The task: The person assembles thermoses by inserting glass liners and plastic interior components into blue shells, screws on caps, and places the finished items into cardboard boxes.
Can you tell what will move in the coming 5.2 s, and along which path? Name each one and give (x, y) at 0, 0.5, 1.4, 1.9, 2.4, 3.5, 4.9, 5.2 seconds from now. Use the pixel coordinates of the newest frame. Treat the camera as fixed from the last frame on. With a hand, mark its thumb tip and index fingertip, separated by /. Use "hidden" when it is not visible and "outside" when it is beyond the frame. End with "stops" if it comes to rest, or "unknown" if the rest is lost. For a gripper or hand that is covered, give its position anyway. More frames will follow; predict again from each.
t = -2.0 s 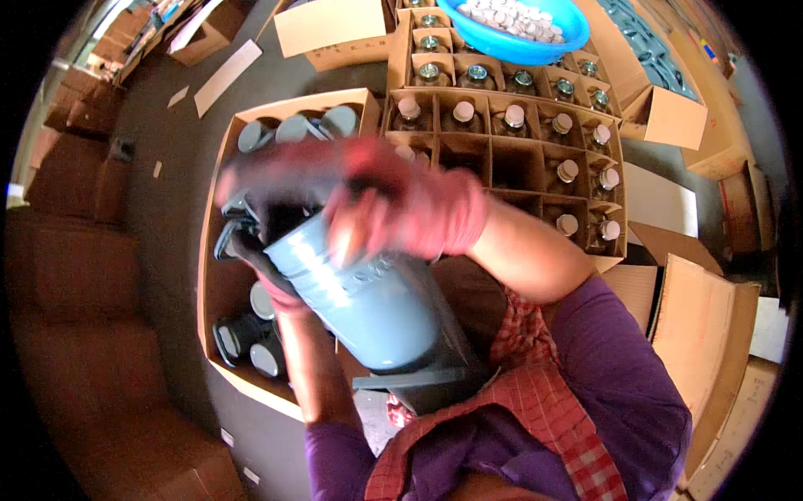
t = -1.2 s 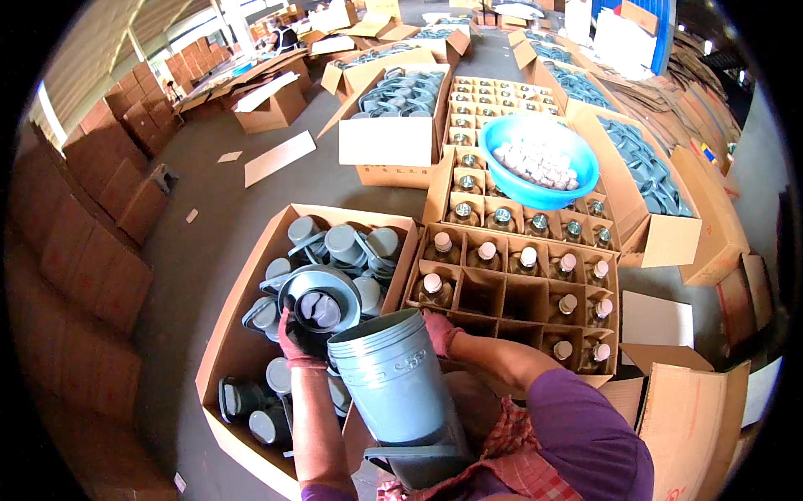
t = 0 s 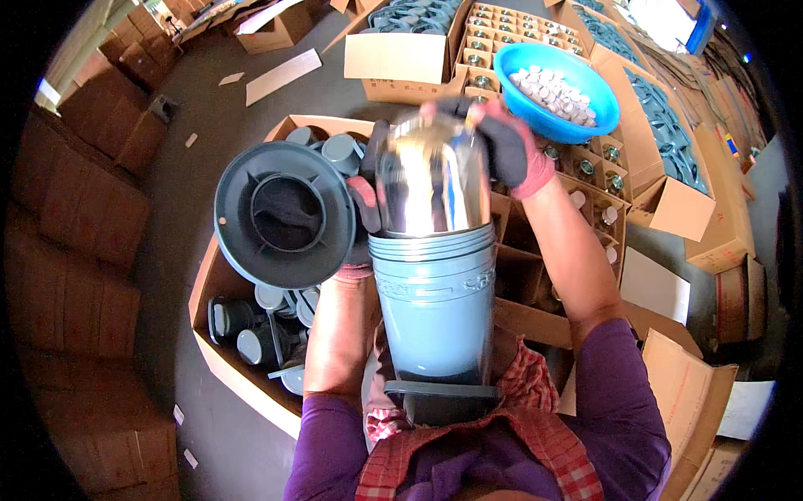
blue thermos shell: (435, 319) (435, 319) (427, 317) (428, 326) (453, 324) (455, 336) (306, 285) (204, 251)
round blue thermos base cap: hidden (355, 176) (418, 233) (417, 243) (469, 234) (426, 272) (211, 287) hidden
silvered glass liner: (433, 182) (423, 242) hidden hidden hidden hidden hidden hidden
right hand: (477, 104)/(435, 111) (462, 169)/(432, 164) (473, 181)/(450, 201) (518, 190)/(447, 181) (513, 172)/(439, 172) (529, 282)/(472, 256) (386, 317)/(395, 282) (173, 246)/(191, 204)

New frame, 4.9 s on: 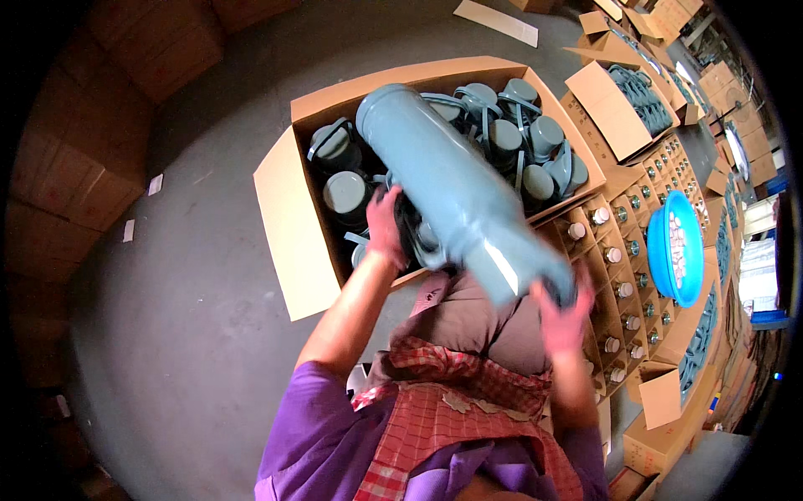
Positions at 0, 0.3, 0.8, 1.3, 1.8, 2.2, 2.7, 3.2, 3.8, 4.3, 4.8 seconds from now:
blue thermos shell: (458, 194) (421, 80) (387, 118) stops
blue thermos shell: (414, 168) (414, 168) (412, 174) (407, 158) (485, 169) (551, 320) (539, 301) (512, 291) (510, 285) stops
round blue thermos base cap: (386, 110) hidden hidden hidden (557, 195) (623, 253) (585, 242) (619, 225) (566, 188) (508, 160) (527, 117)
silvered glass liner: (610, 236) (610, 236) (610, 236) (610, 236) (610, 236) (610, 236) (610, 236) (610, 236) (596, 225) (586, 218) (640, 196)
left hand: (394, 189)/(403, 185) (409, 171)/(396, 154) (453, 190)/(430, 172) (414, 136)/(404, 126) (296, 187)/(298, 150) (453, 404)/(456, 391) (552, 157)/(598, 186) (630, 259)/(625, 186) (566, 185)/(561, 152) (511, 179)/(527, 190) (571, 121)/(592, 128)
right hand: (527, 285)/(552, 267) (442, 49)/(481, 45) (393, 102)/(414, 95) (485, 153)/(488, 148) (571, 193)/(562, 184) (618, 249)/(631, 233) (616, 270)/(594, 236) (569, 193)/(537, 173) (553, 205)/(556, 194) (589, 222)/(612, 190) (718, 211)/(710, 183)

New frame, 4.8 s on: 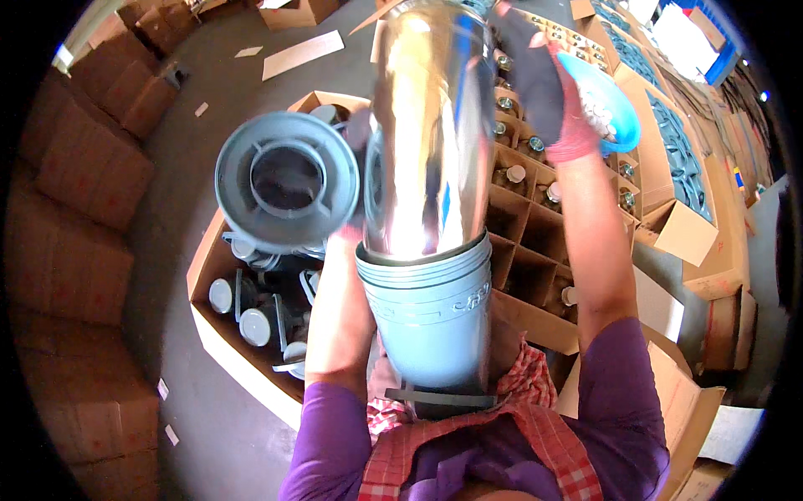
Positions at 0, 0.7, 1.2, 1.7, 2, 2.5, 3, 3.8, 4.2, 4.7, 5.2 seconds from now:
blue thermos shell: (433, 326) (433, 326) (459, 337) (446, 340) (439, 344) (429, 340) (408, 333) (425, 327) (474, 352) (444, 340) (385, 297)
round blue thermos base cap: (287, 180) (366, 191) (460, 264) (445, 255) (432, 260) (415, 254) (393, 244) (409, 250) (469, 300) (427, 238) (288, 229)
silvered glass liner: (430, 138) (434, 260) hidden hidden hidden hidden hidden hidden hidden hidden hidden
left hand: (323, 140)/(355, 119) (331, 253)/(319, 203) (434, 352)/(431, 267) (442, 302)/(440, 242) (438, 308)/(417, 246) (417, 288)/(398, 244) (403, 272)/(381, 237) (328, 247)/(371, 217) (457, 256)/(488, 249) (414, 302)/(419, 285) (348, 307)/(350, 296)
right hand: (525, 52)/(492, 33) (466, 180)/(442, 170) (546, 269)/(494, 228) (505, 218)/(446, 215) (460, 225)/(418, 229) (429, 208)/(418, 231) (402, 202)/(399, 221) (467, 220)/(439, 226) (524, 312)/(487, 302) (525, 313)/(508, 249) (529, 362)/(543, 328)

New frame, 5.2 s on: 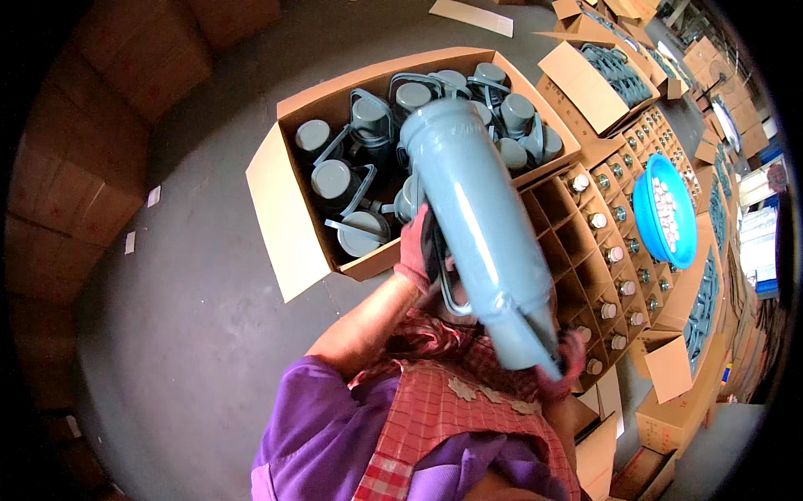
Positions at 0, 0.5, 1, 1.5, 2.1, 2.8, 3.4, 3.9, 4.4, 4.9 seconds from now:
blue thermos shell: (483, 225) (429, 151) (393, 151) stops
blue thermos shell: (413, 98) (413, 98) (413, 98) (415, 108) (444, 40) (523, 274) (520, 258) (526, 249) (518, 261) (518, 261)
round blue thermos base cap: (442, 121) (357, 149) hidden hidden hidden hidden hidden hidden hidden hidden
round blue thermos base cap: hidden hidden hidden hidden hidden (565, 211) (566, 185) (588, 179) (588, 162) (564, 112)
silvered glass liner: (601, 221) (601, 221) (601, 221) (601, 221) (601, 221) (601, 221) (601, 221) (601, 221) (586, 226) (636, 146)
left hand: (441, 214)/(444, 209) (367, 191)/(358, 179) (365, 213)/(360, 191) (416, 90)/(414, 65) (444, 28)/(433, 7) (532, 282)/(544, 247) (518, 103)/(550, 112) (585, 205)/(586, 161) (583, 157)/(578, 139) (576, 143)/(597, 162)
right hand: (537, 358)/(566, 336) (507, 140)/(521, 134) (394, 180)/(404, 167) (462, 222)/(464, 212) (497, 196)/(492, 191) (566, 204)/(568, 204) (598, 226)/(592, 155) (574, 167)/(568, 157) (576, 233)/(594, 216) (618, 197)/(625, 146)

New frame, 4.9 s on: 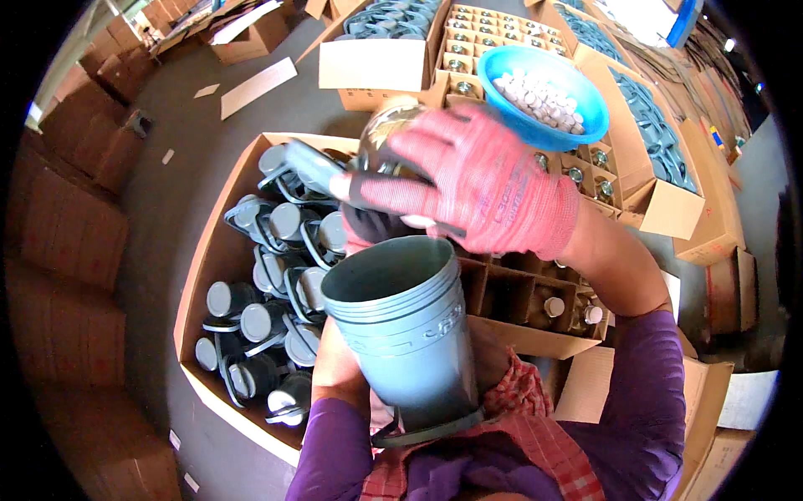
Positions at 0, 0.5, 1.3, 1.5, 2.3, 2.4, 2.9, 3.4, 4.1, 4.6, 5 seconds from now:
blue thermos shell: (414, 351) (414, 351) (417, 370) (426, 373) (426, 389) (426, 388) (409, 389) (400, 377) (398, 376) (440, 410) (465, 400)
round blue thermos base cap: (320, 170) (247, 274) (395, 284) (410, 302) (401, 312) (400, 311) (388, 308) (384, 296) (377, 301) (400, 390) (501, 285)
silvered glass liner: (395, 144) (396, 212) hidden hidden hidden hidden hidden hidden hidden hidden hidden
left hand: (360, 186)/(403, 172) (282, 212)/(331, 178) (345, 339)/(355, 282) (358, 359)/(353, 304) (400, 386)/(376, 313) (396, 381)/(372, 317) (400, 357)/(373, 291) (358, 341)/(359, 290) (325, 345)/(343, 296) (426, 298)/(454, 294) (425, 360)/(428, 341)
right hand: (438, 219)/(374, 175) (445, 96)/(401, 103) (478, 204)/(404, 233) (499, 247)/(427, 252) (453, 370)/(426, 278) (447, 364)/(425, 283) (410, 283)/(408, 268) (483, 231)/(410, 202) (457, 271)/(405, 258) (462, 398)/(409, 393) (480, 293)/(482, 260)

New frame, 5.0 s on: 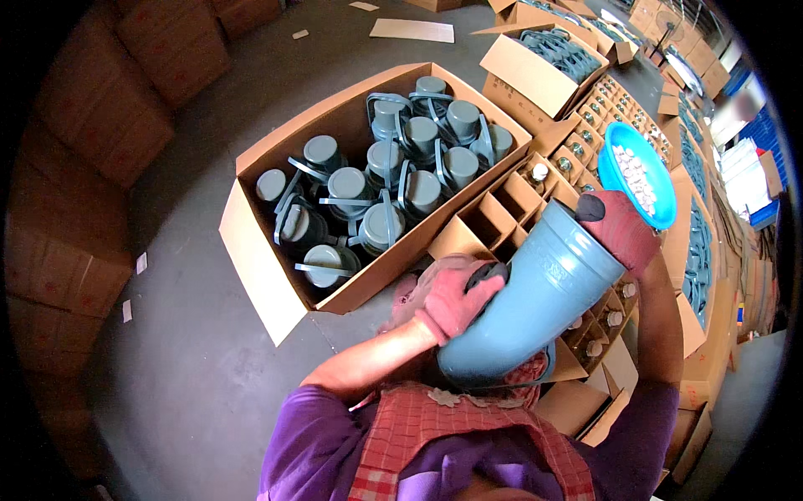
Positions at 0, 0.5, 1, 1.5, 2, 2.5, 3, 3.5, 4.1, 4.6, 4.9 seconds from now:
blue thermos shell: (533, 301) (510, 313) (516, 299) (447, 267) (377, 114) (358, 133) stops
blue thermos shell: (384, 159) (384, 159) (384, 159) (384, 159) (384, 159) (383, 170) (382, 110) (501, 191) (508, 269) (501, 270) (501, 270)
round blue thermos base cap: (586, 235) (559, 246) (565, 235) (412, 182) hidden hidden hidden hidden hidden hidden hidden
round blue thermos base cap: hidden hidden hidden hidden hidden hidden hidden (569, 157) (502, 204) (503, 193) (496, 156)
left hand: (495, 274)/(494, 268) (472, 270)/(479, 279) (465, 277)/(468, 265) (412, 259)/(415, 260) (360, 144)/(359, 139) (413, 179)/(385, 164) (375, 90)/(358, 92) (362, 269)/(359, 239) (442, 132)/(493, 143) (474, 157)/(480, 141) (476, 109)/(479, 109)
right hand: (574, 231)/(580, 215) (577, 267)/(577, 239) (592, 226)/(586, 207) (517, 373)/(525, 361) (407, 99)/(430, 87) (364, 141)/(369, 127) (462, 158)/(461, 153) (586, 150)/(580, 147) (555, 216)/(522, 185) (557, 229)/(570, 218) (569, 298)/(590, 282)

